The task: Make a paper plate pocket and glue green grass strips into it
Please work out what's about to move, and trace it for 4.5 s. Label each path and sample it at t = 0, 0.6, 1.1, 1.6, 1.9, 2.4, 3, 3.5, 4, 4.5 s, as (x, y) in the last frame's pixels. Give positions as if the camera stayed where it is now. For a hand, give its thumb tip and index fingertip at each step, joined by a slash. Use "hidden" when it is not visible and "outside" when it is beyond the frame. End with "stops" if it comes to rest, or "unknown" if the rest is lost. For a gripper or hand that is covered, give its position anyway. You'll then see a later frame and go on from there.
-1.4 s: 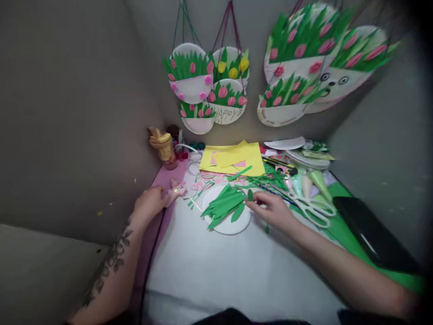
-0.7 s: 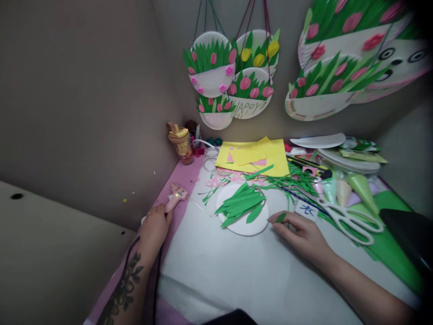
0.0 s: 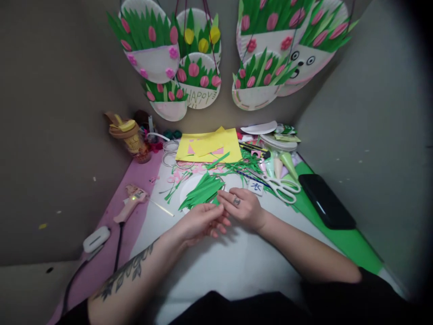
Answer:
bunch of green paper grass strips: (202, 191) (202, 191) (202, 191) (202, 191) (202, 191) (209, 192) (208, 195) (209, 196) (213, 192) (212, 189)
thin dark cord loop: (214, 185) (214, 185) (218, 185) (223, 176) (247, 186) (256, 200) stops
left hand: (229, 206)/(227, 217) (213, 203)/(207, 210) (215, 208)/(220, 197) (211, 209)/(221, 201) (213, 207)/(220, 199) (199, 191)/(198, 186) (190, 189)/(192, 180) (187, 190)/(186, 186) (191, 185)/(185, 185) (195, 187)/(190, 183)
right hand: (225, 203)/(217, 201) (216, 199)/(216, 193) (225, 177)/(226, 179) (221, 165)/(228, 169) (249, 172)/(257, 178) (232, 210)/(226, 216) (233, 204)/(224, 201) (232, 200)/(231, 189) (233, 192)/(231, 186) (234, 189)/(231, 185)

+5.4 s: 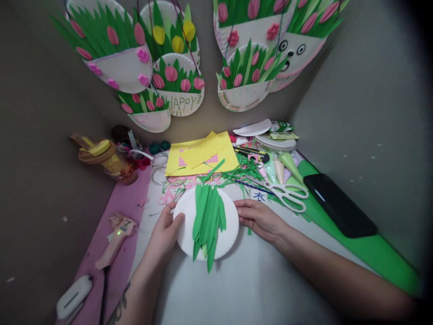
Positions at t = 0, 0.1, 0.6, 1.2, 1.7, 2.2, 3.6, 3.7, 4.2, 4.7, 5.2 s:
white paper plate holding green strips: (206, 223) (207, 223) (210, 221) (208, 219) (208, 219) (205, 220) (147, 190) (148, 186) (160, 163) stops
bunch of green paper grass strips: (208, 221) (209, 222) (213, 220) (210, 219) (210, 220) (207, 220) (146, 187) (148, 182) (160, 159) stops
empty white paper plate: hidden hidden hidden (245, 216) (244, 217) (239, 187) (247, 175) (247, 175) (243, 178) (225, 197) (221, 212)
left hand: (188, 213)/(182, 205) (189, 214)/(182, 205) (189, 215)/(184, 203) (190, 216)/(184, 202) (188, 215)/(183, 202) (187, 215)/(182, 203) (151, 204)/(135, 187) (151, 198)/(136, 185) (142, 161)/(146, 162) (201, 208)/(199, 200) (186, 215)/(187, 211)
right hand: (235, 210)/(232, 205) (234, 211)/(232, 206) (235, 206)/(235, 197) (243, 202)/(240, 197) (242, 205)/(240, 199) (263, 191)/(265, 194) (273, 186)/(274, 184) (273, 186)/(274, 184) (269, 186)/(271, 184) (256, 198)/(257, 199) (256, 210)/(253, 211)

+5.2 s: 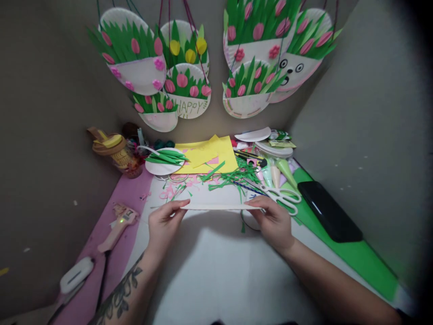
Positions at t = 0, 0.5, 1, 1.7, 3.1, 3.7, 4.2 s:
empty white paper plate: (218, 206) (225, 191) (223, 204) (224, 201) (220, 212) (211, 200) (200, 182)
left hand: (186, 206)/(187, 203) (198, 210)/(197, 209) (202, 213)/(199, 218) (202, 215)/(198, 223) (204, 223)/(205, 224) (203, 215)/(201, 217) (196, 197)/(198, 189)
right hand: (250, 207)/(248, 207) (250, 199)/(255, 202) (244, 201)/(247, 201) (245, 200)/(250, 201) (234, 212)/(233, 208) (226, 206)/(227, 204) (210, 192)/(212, 193)

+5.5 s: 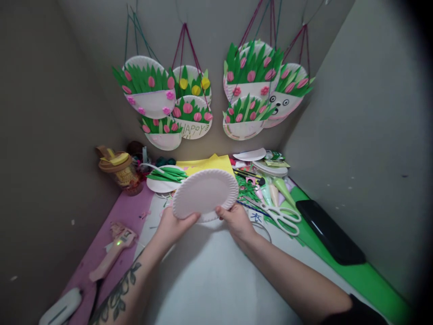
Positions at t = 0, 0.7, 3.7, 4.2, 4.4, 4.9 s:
empty white paper plate: (206, 195) (205, 195) (178, 228) (214, 246) (211, 254) (219, 242)
half paper plate: (250, 155) (250, 155) (250, 155) (250, 155) (247, 155) (232, 179)
left hand: (200, 214)/(198, 207) (200, 215)/(198, 207) (168, 200)/(165, 207) (195, 225)/(193, 227) (193, 228)/(190, 234) (200, 211)/(203, 205)
right hand: (214, 209)/(214, 207) (216, 205)/(215, 203) (247, 224)/(241, 221) (260, 184)/(256, 181) (244, 164)/(246, 160) (246, 190)/(235, 187)

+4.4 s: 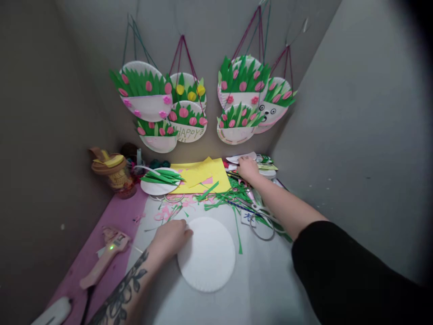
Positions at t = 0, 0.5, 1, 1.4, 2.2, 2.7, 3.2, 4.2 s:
empty white paper plate: (206, 254) (215, 242) stops
half paper plate: (240, 158) (228, 180) (178, 198) (187, 201) (192, 204) (196, 203) (197, 203) (207, 201)
left hand: (189, 229)/(185, 235) (196, 211)/(198, 206) (192, 206)/(188, 199) (199, 213)/(200, 222) (198, 214)/(200, 222) (196, 217)/(197, 222) (193, 216)/(193, 227) (197, 220)/(198, 222)
right hand: (237, 167)/(239, 163) (240, 191)/(230, 188) (202, 214)/(201, 202) (204, 217)/(201, 203) (208, 210)/(209, 204) (208, 210)/(212, 206) (207, 212)/(209, 204) (207, 211)/(211, 203)

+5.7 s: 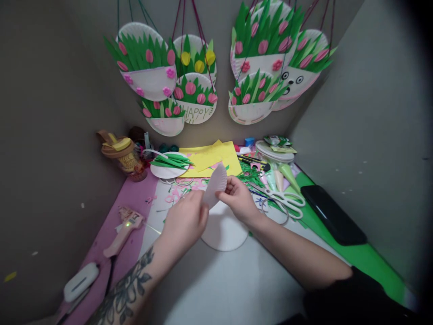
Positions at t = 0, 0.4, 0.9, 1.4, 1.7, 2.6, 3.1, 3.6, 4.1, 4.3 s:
half paper plate: (215, 185) (217, 188) (215, 193) (217, 193) (212, 199) (204, 192) (212, 206) (221, 213) (215, 209) (212, 206)
left hand: (204, 206)/(204, 207) (206, 208)/(206, 212) (196, 211)/(201, 212) (198, 218)/(204, 217) (197, 213)/(199, 216) (205, 195)/(205, 192) (207, 207)/(213, 203) (210, 213)/(220, 205) (208, 215)/(221, 206) (204, 210)/(216, 203)
right hand: (215, 195)/(220, 188) (217, 194)/(222, 188) (217, 196)/(220, 189) (217, 197)/(218, 188) (217, 197)/(217, 186) (222, 189)/(230, 182) (222, 190)/(226, 184) (223, 187)/(227, 185) stops

